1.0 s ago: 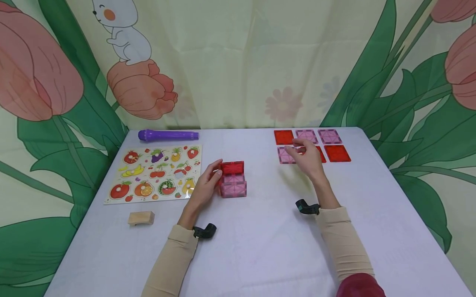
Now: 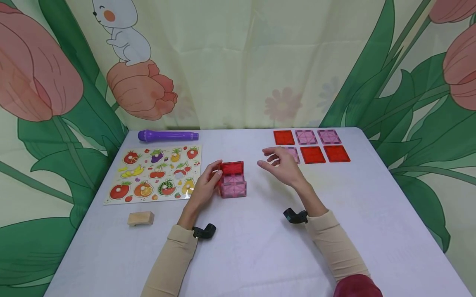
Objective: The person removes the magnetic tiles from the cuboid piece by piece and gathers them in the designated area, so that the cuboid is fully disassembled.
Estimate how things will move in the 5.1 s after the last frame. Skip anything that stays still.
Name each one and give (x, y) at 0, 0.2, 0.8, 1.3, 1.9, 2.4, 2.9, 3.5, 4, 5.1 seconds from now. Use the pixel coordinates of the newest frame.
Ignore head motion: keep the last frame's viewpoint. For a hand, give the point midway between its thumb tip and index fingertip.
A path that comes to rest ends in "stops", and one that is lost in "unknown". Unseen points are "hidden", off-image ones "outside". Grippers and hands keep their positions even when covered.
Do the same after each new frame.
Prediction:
pink square magnetic tile: (234, 191) (234, 191) (234, 191) (234, 191) (234, 191) (235, 193) (237, 195) (243, 193) (249, 186) (270, 176)
right hand: (263, 157) (258, 163) (246, 176) (243, 186) (244, 188) (243, 193) (246, 196) (250, 188) (255, 179) (276, 165)

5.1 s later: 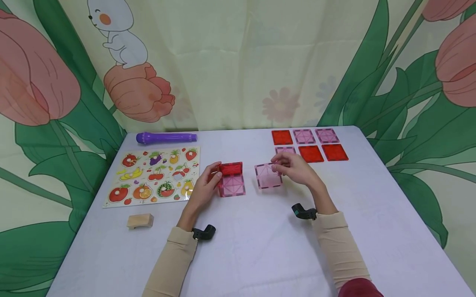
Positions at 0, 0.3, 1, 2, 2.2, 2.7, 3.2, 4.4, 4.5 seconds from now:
pink square magnetic tile: (269, 176) (273, 175) (284, 176) (291, 178) (291, 176) (292, 175) (293, 174) (296, 176) (296, 176)
right hand: (275, 165) (281, 164) (290, 164) (296, 170) (297, 170) (300, 171) (301, 171) (289, 160) (285, 160)

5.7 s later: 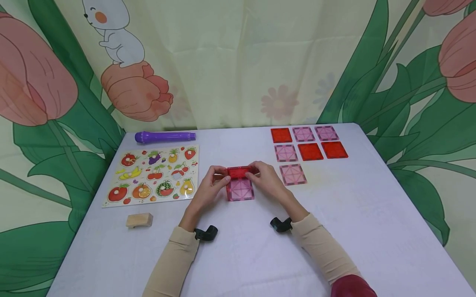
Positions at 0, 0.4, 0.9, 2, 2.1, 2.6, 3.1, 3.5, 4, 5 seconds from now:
red square magnetic tile: (239, 172) (239, 172) (240, 171) (256, 157) (259, 155) (276, 152) (296, 153) (311, 156) (320, 167) (319, 174)
right hand: (249, 172) (250, 174) (251, 175) (266, 160) (268, 158) (286, 153) (308, 152) (324, 152) (334, 160) (328, 172)

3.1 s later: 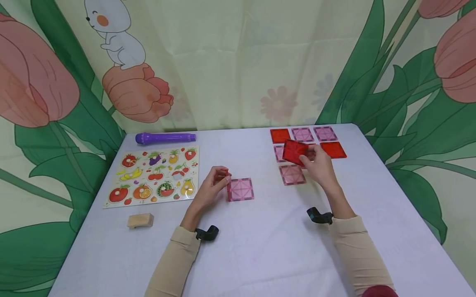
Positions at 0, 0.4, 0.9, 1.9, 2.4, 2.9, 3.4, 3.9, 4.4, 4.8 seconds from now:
red square magnetic tile: (295, 153) (309, 156) (319, 167) (318, 173) stops
right hand: (307, 153) (322, 152) (333, 160) (327, 171) (326, 173) (324, 164) (310, 157) (292, 157) (276, 159) (266, 166)

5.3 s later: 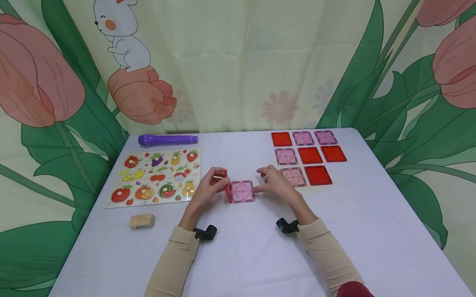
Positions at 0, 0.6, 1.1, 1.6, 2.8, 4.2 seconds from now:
pink square magnetic tile: (242, 191) (243, 192) (247, 191) (251, 184) stops
right hand: (257, 181) (252, 192) (257, 191) (259, 180) stops

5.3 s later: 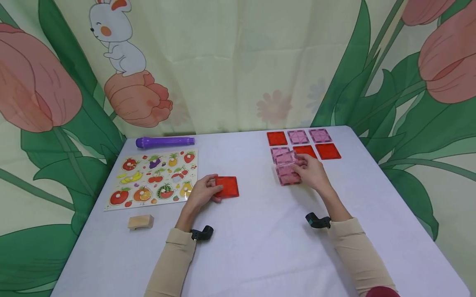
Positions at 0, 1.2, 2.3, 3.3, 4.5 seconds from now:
pink square magnetic tile: (287, 161) (340, 164) (338, 169) (338, 169) (334, 170)
red square magnetic tile: (227, 187) (246, 190) (287, 200) (298, 199) (297, 199)
left hand: (222, 181) (243, 189) (286, 200) (300, 200) (276, 185)
right hand: (298, 161) (353, 161) (349, 168) (349, 169) (340, 153)

